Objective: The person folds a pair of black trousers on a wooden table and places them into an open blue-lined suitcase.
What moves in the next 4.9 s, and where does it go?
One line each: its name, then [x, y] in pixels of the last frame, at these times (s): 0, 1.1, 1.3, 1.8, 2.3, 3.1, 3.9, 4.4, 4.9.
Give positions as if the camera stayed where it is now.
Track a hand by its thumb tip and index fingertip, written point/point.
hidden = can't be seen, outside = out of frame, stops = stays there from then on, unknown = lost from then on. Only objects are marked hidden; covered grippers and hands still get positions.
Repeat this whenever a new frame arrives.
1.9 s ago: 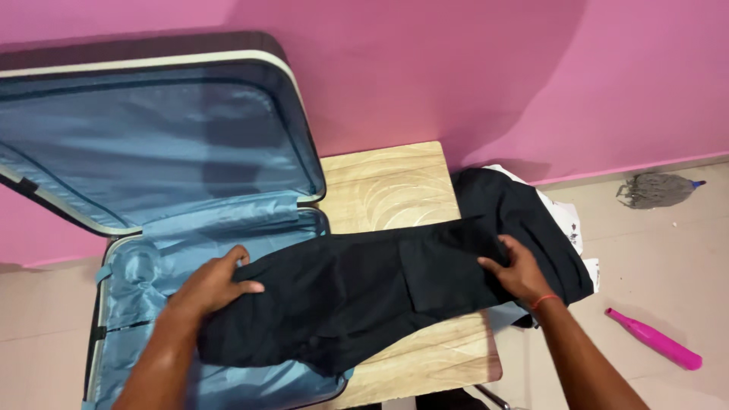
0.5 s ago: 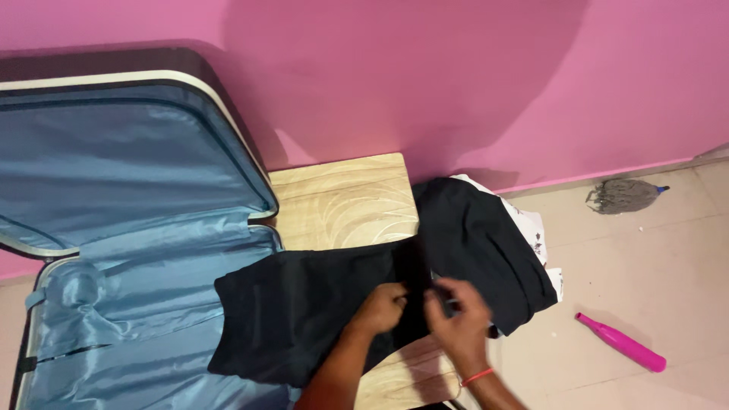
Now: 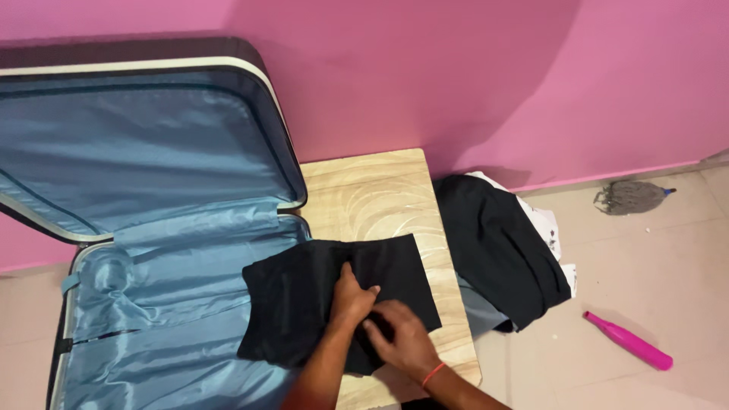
black trousers: [330, 298] [343, 294] [347, 293] [343, 293] [348, 293] [350, 290] [368, 265] [364, 269] [388, 264]
left hand: [378, 285]/[346, 259] [413, 306]/[386, 257] [370, 269]/[356, 253] [272, 272]/[255, 269] [261, 269]/[252, 278] [251, 282]/[232, 270] [314, 275]/[305, 258] [315, 292]/[283, 249] [344, 276]/[326, 228]
right hand: [364, 329]/[368, 310] [426, 264]/[427, 262] [423, 268]/[424, 265] [414, 280]/[425, 267] [420, 278]/[419, 258] [440, 272]/[438, 244] [361, 291]/[371, 254] [367, 274]/[373, 245] [391, 280]/[401, 250]

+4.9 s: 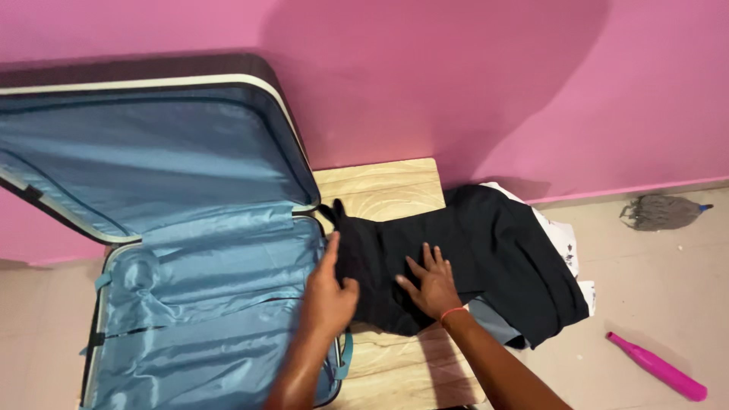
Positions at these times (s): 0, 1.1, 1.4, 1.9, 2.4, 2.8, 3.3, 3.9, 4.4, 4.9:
black trousers: [393, 268] [420, 263] [404, 274] [404, 269] [411, 273] [409, 273] [429, 287] [411, 294] [228, 287] [201, 288]
left hand: [348, 279]/[331, 231] [389, 257]/[365, 252] [382, 282]/[357, 273] [407, 278]/[377, 244] [375, 259]/[361, 233] [370, 257]/[348, 236] [395, 296]/[378, 289] [355, 319]/[347, 302] [140, 322]/[139, 295] [163, 340]/[127, 320]
right hand: [397, 283]/[408, 253] [454, 254]/[474, 256] [445, 257]/[454, 256] [436, 249]/[446, 236] [451, 240]/[461, 230] [461, 290]/[463, 301] [461, 304]/[462, 305] [459, 326]/[458, 305] [277, 301]/[284, 271] [250, 317]/[283, 291]

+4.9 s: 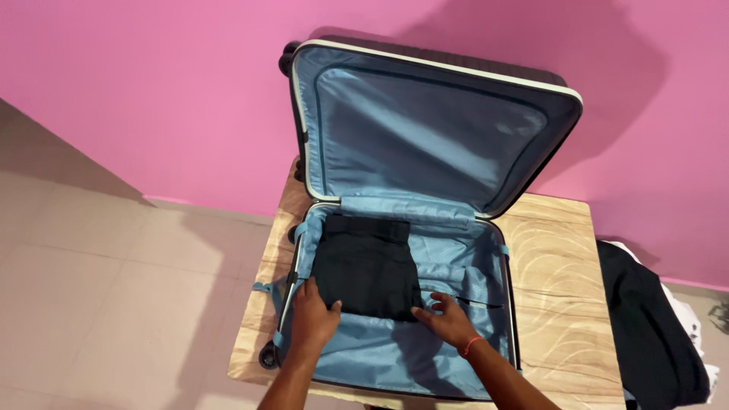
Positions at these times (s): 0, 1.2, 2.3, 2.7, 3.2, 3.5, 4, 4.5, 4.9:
black trousers: [364, 269] [366, 278] [367, 280] [349, 262] stops
black trousers: [649, 330] [649, 330] [649, 330] [649, 330] [649, 330] [594, 312] [592, 308] [626, 300] outside
left hand: [340, 305]/[311, 277] [350, 311]/[343, 251] [361, 270]/[339, 242] [487, 290]/[477, 280] [600, 306]/[589, 286] [575, 311]/[562, 269] [570, 323]/[562, 274] [576, 327]/[569, 276] [615, 289]/[569, 283]
right hand: [414, 309]/[433, 295] [386, 313]/[394, 258] [415, 326]/[424, 300] [541, 320]/[534, 316] [600, 322]/[601, 331] [605, 309]/[615, 305] [603, 276]/[614, 260] [634, 285]/[631, 284] outside

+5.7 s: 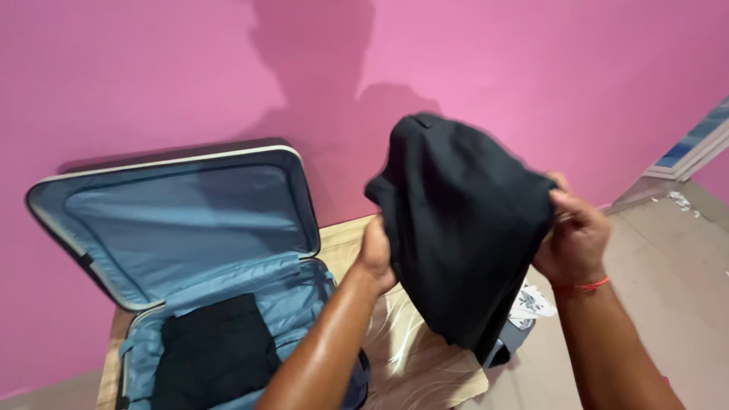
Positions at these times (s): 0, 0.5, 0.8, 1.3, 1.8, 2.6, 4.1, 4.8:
black trousers: [461, 228] [471, 207] [495, 232] [530, 142] [519, 211] [487, 227] [497, 222] [481, 235]
left hand: [386, 199]/[424, 199] [472, 234]/[455, 193] [432, 192]/[419, 187] [438, 95]/[421, 79] [388, 164]/[395, 135] [402, 175]/[402, 140] [443, 163]/[440, 153] [438, 183]/[437, 173]
right hand: [560, 187]/[535, 180] [443, 256]/[489, 182] [537, 207]/[522, 212] [613, 78]/[602, 73] [579, 152]/[556, 134] [515, 163]/[495, 149] [481, 161]/[469, 156] [454, 174]/[460, 165]

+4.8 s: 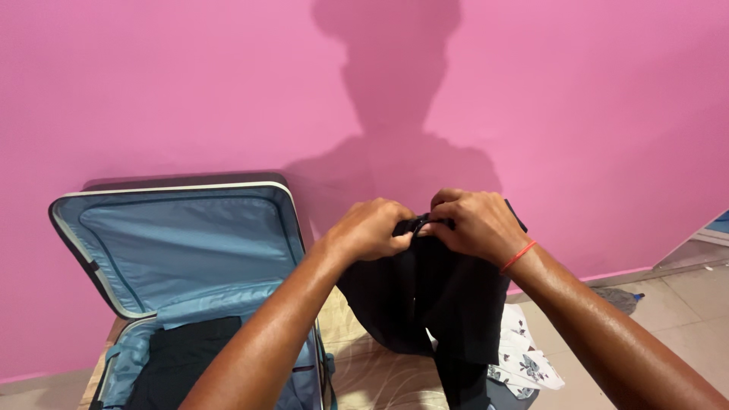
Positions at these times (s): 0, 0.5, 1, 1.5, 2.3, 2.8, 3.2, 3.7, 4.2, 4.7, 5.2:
black trousers: [431, 302] [431, 297] [436, 286] [448, 266] [432, 266] [469, 236] [482, 199] [388, 212] [368, 305] [310, 367] [307, 367]
left hand: [408, 236]/[412, 224] [414, 233]/[394, 230] [353, 234]/[349, 213] [417, 200]/[404, 198] [422, 216]/[434, 196] [469, 160]/[443, 155] [568, 43]/[530, 24] [339, 75]/[311, 98] [200, 241]/[194, 275] [188, 364]/[183, 372] [176, 367]/[164, 388]
right hand: [427, 229]/[435, 220] [438, 232]/[442, 218] [499, 222]/[501, 211] [464, 209]/[474, 214] [466, 230]/[475, 191] [453, 170]/[456, 158] [513, 258]/[483, 203] [494, 247]/[485, 249] [519, 263]/[505, 247] [420, 345]/[415, 325] [436, 330]/[433, 314]

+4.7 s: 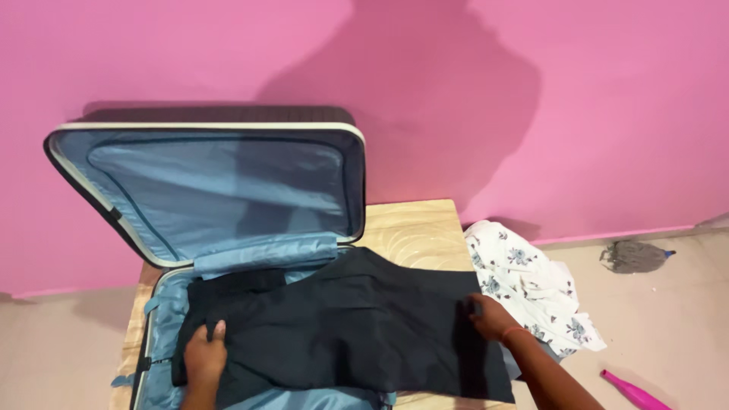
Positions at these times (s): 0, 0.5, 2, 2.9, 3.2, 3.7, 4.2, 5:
black trousers: [353, 330] [348, 329] [352, 340] [345, 328] [345, 324] [339, 326] [343, 317] [327, 316]
left hand: [226, 318]/[220, 324] [213, 320]/[201, 337] [179, 323]/[172, 331] [197, 321]/[197, 316] [192, 322]/[188, 316] [192, 319]/[183, 320] [203, 316]/[198, 319] [199, 311]/[196, 312]
right hand: [467, 317]/[463, 295] [483, 302]/[479, 284] [515, 295]/[518, 286] [495, 301]/[488, 286] [496, 307]/[499, 298] [500, 281]/[511, 263] [384, 260]/[381, 256] [354, 257]/[360, 251]

